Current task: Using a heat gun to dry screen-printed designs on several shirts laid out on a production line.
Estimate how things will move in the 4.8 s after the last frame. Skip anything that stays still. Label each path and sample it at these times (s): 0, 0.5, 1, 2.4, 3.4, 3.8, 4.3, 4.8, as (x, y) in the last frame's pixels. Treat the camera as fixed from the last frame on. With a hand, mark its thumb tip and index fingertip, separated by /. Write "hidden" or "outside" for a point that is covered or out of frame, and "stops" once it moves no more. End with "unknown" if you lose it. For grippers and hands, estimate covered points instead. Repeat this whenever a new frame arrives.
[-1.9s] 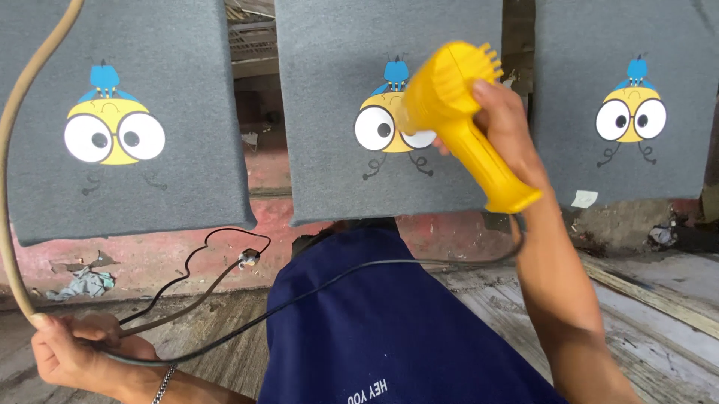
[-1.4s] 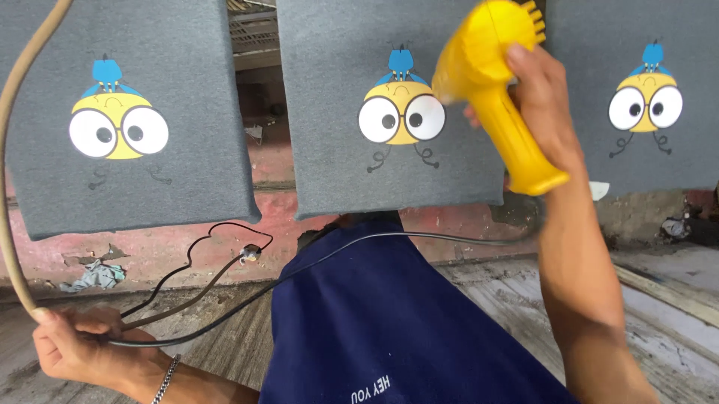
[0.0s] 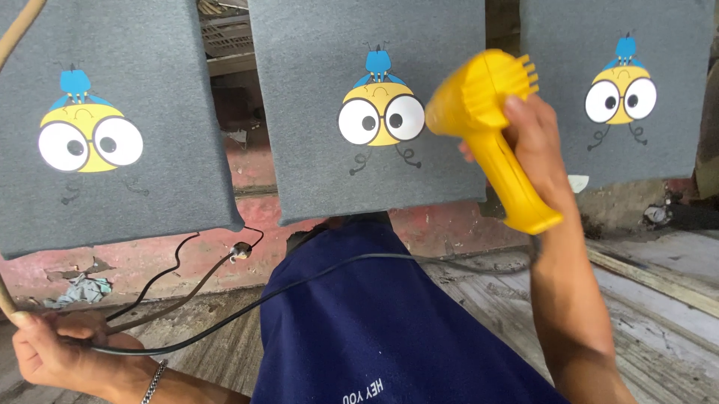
yellow heat gun: (485, 123) (447, 124) (429, 72) (409, 63) (406, 15) outside (449, 27) (468, 76)
beige and black power cable: (13, 311) (19, 326) (23, 346) (60, 341) (70, 356) (70, 352) (65, 347) (40, 318)
left hand: (20, 317)/(73, 342) (21, 331)/(78, 350) (26, 348)/(77, 368) (61, 343)/(108, 361) (73, 359)/(122, 369) (73, 354)/(116, 361) (70, 348)/(107, 357) (43, 320)/(84, 325)
right hand: (505, 102)/(484, 107) (454, 100)/(433, 112) (435, 46)/(416, 44) (408, 38)/(397, 47) outside outside outside/(435, 10) (483, 48)/(456, 59)

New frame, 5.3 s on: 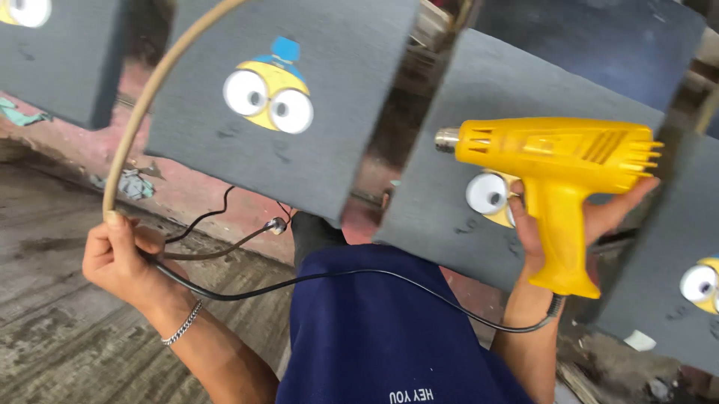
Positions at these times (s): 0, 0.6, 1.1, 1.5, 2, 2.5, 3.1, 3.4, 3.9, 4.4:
yellow heat gun: (554, 180) (232, 103) (219, 88) (207, 88) (193, 78) (160, 82) (179, 51) (180, 30) (186, 108) (195, 126)
beige and black power cable: (110, 213) outside outside outside outside outside outside outside outside outside
left hand: (112, 216)/(137, 236) outside outside outside outside outside outside outside outside outside
right hand: (651, 189)/(578, 150) (217, 83)/(231, 82) (202, 65)/(226, 74) (188, 63)/(217, 68) (171, 53)/(203, 58) (140, 54)/(165, 72) (161, 25)/(187, 34) outside/(191, 12) (174, 89)/(195, 92) (182, 110)/(202, 108)

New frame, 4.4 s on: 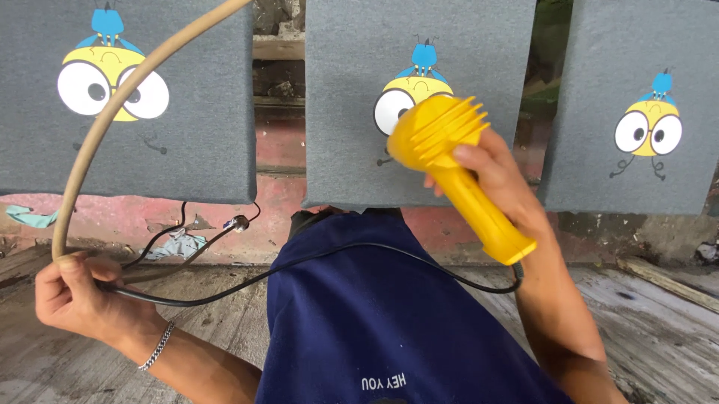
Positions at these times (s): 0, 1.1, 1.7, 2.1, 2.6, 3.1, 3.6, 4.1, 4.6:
yellow heat gun: (449, 164) (504, 147) (462, 157) (501, 172) (535, 157) (498, 124) (513, 126) (517, 96) (543, 105)
beige and black power cable: (60, 256) (67, 235) (71, 231) (77, 227) (62, 228) (68, 241) (65, 248) (77, 251) (81, 245)
left hand: (70, 258)/(86, 267) (75, 237)/(94, 256) (80, 231)/(100, 259) (89, 231)/(107, 253) (73, 229)/(93, 256) (77, 245)/(96, 262) (75, 252)/(93, 255) (88, 255)/(105, 256) (93, 249)/(110, 260)
right hand: (452, 152)/(431, 144) (518, 131)/(494, 120) (469, 143)/(439, 140) (518, 158)/(479, 151) (557, 140)/(510, 140) (516, 109)/(488, 97) (527, 109)/(496, 100) (528, 76)/(506, 65) (562, 85)/(535, 73)

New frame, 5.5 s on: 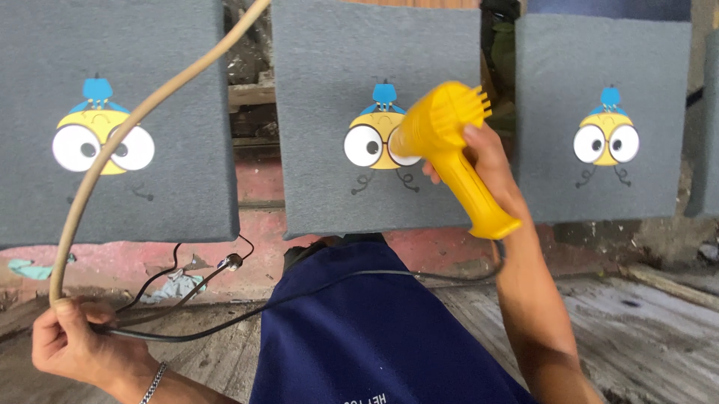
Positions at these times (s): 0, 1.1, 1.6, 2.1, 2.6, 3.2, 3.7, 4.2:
yellow heat gun: (449, 148) (406, 94) (414, 90) (428, 70) (461, 98) (448, 52) (421, 48) (432, 72)
beige and black power cable: (56, 300) (67, 320) (77, 318) (80, 310) (78, 302) (71, 323) (60, 325) (32, 316)
left hand: (67, 304)/(84, 318) (86, 321)/(105, 329) (90, 319)/(104, 320) (94, 312)/(108, 313) (90, 304)/(110, 314) (85, 323)/(99, 324) (74, 325)/(90, 325) (49, 314)/(67, 319)
right hand: (462, 128)/(427, 138) (409, 77)/(390, 82) (415, 70)/(398, 76) (431, 49)/(416, 52) (467, 77)/(441, 78) (459, 22)/(429, 33) (431, 17)/(397, 45) (446, 42)/(415, 66)

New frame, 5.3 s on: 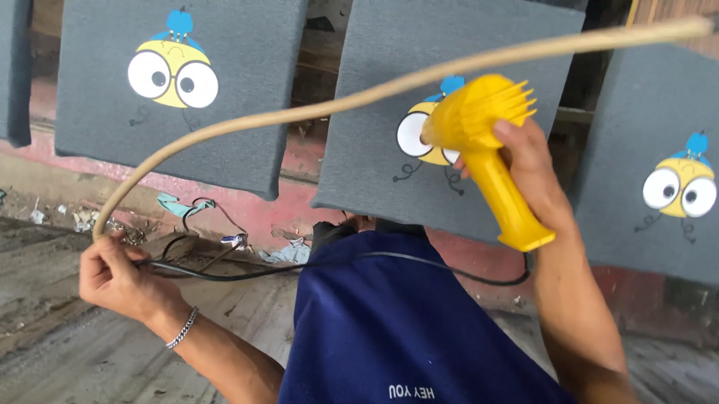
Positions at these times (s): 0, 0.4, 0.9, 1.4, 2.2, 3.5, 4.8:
yellow heat gun: (483, 146) (484, 141) (469, 140) (453, 170) (438, 115) (484, 138) (476, 191)
beige and black power cable: (99, 236) (54, 246) (78, 227) (82, 219) (88, 197) (57, 147) (71, 180)
left hand: (107, 242)/(133, 251) (63, 247)/(86, 254) (80, 228)/(101, 236) (89, 223)/(108, 228) (95, 201)/(110, 206) (69, 151)/(85, 162) (79, 181)/(95, 190)
right hand: (491, 127)/(465, 133) (493, 116)/(468, 118) (480, 117)/(453, 118) (448, 150)/(435, 147) (438, 93)/(427, 102) (493, 115)/(459, 124) (477, 171)/(459, 165)

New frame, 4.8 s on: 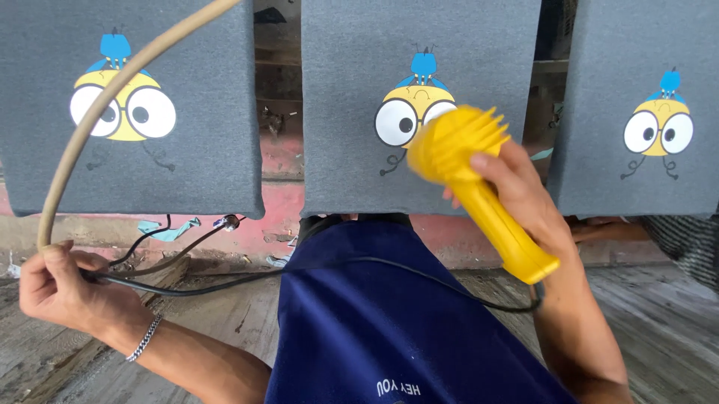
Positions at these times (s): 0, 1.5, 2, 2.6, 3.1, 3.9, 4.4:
yellow heat gun: (472, 177) (527, 195) (533, 140) (499, 115) (525, 117) (532, 104) (549, 139)
beige and black power cable: (45, 247) (59, 234) (55, 247) (49, 246) (42, 249) (60, 229) (53, 225)
left hand: (54, 246)/(74, 251) (72, 240)/(93, 247) (65, 248)/(88, 259) (60, 248)/(79, 255) (56, 251)/(77, 262) (75, 233)/(93, 235) (65, 228)/(86, 230)
right hand: (469, 158)/(449, 152) (542, 176)/(504, 174) (554, 120)/(526, 109) (522, 91)/(482, 101) (539, 91)/(506, 92) (569, 78)/(514, 84) (571, 114)/(530, 123)

